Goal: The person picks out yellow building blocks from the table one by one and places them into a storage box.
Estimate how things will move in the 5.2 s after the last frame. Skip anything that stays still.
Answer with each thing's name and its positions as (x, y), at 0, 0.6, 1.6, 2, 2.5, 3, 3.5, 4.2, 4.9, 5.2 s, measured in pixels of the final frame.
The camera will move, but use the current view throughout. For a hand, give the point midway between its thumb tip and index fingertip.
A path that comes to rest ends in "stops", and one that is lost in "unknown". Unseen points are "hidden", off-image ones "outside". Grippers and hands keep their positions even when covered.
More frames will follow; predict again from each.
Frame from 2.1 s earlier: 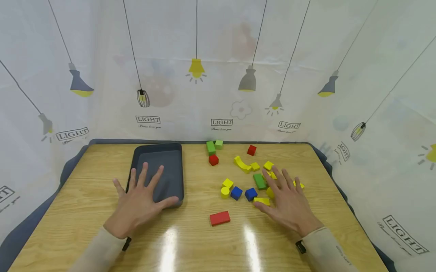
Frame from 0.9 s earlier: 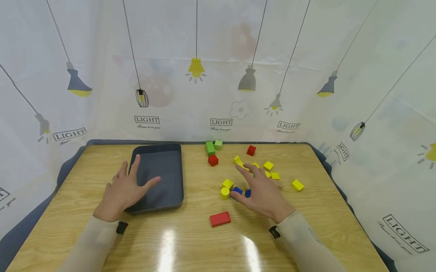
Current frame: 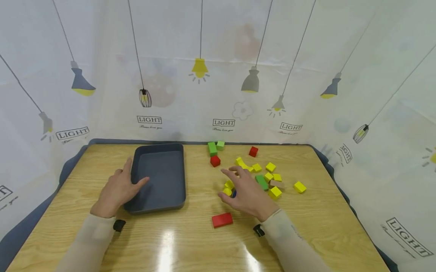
yellow cube block: (229, 184) (229, 184) (228, 184) (229, 183) (228, 181) (217, 176) (179, 185) (161, 199) (165, 199) (165, 199)
right hand: (221, 179) (220, 177) (221, 180) (222, 182) (225, 180) (215, 174) (180, 183) (163, 195) (173, 190) (179, 190)

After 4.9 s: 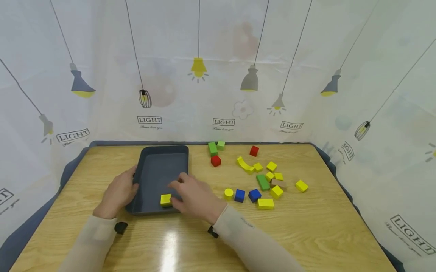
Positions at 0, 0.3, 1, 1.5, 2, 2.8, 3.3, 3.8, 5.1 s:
yellow cylinder block: (229, 193) (229, 193) (229, 193) (229, 193) (229, 193) (229, 193) (228, 193) (227, 194) (217, 186)
right hand: (173, 191) (180, 190) (198, 186) (206, 183) (212, 185) (222, 191) (222, 192) (223, 193) (212, 187)

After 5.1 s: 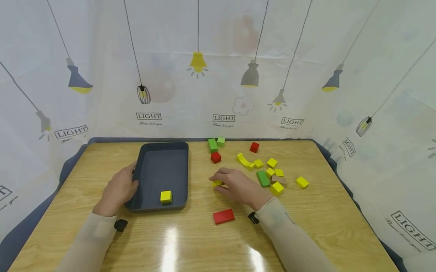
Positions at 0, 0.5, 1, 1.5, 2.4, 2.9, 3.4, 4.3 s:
yellow cylinder block: (217, 184) (203, 178) (189, 176) (175, 178) (154, 192) (150, 198) (148, 203) (148, 204)
right hand: (213, 184) (200, 178) (186, 177) (174, 180) (156, 193) (152, 199) (151, 203) (167, 187)

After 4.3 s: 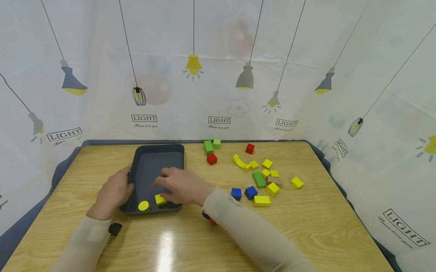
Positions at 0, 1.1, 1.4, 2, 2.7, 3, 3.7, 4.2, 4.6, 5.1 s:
yellow arch block: (240, 163) (240, 163) hidden hidden (233, 161) (234, 164) (232, 166) (224, 166) (215, 165) (202, 167)
right hand: (162, 189) (207, 167) (215, 166) (227, 161) (233, 161) (234, 162) (231, 164) (223, 164) (215, 164) (203, 166)

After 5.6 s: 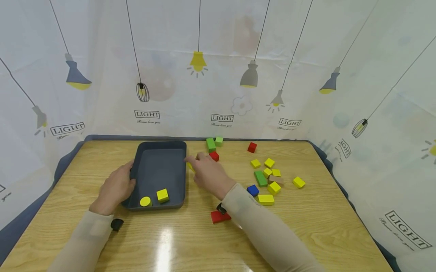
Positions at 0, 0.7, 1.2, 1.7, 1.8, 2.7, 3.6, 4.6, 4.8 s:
yellow arch block: (191, 167) (172, 170) (165, 176) (165, 180) (165, 180) (169, 184) stops
right hand: (193, 166) (175, 170) (167, 174) (169, 174) (170, 174) (182, 173) (203, 170) (234, 158) (240, 157)

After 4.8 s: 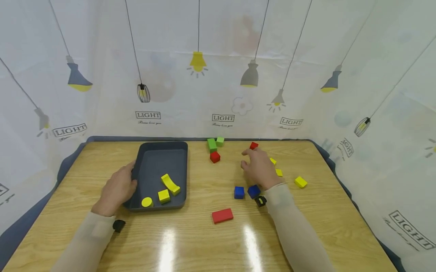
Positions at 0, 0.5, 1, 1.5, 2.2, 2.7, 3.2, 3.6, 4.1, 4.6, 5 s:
yellow cube block: (256, 163) (256, 163) (253, 165) (251, 167) (249, 165) (242, 164) (231, 166) (218, 169) (200, 169) (182, 170) (176, 172)
right hand: (241, 157) (248, 159) (250, 163) (248, 166) (245, 164) (238, 164) (227, 168) (215, 171) (199, 171) (183, 171) (178, 174)

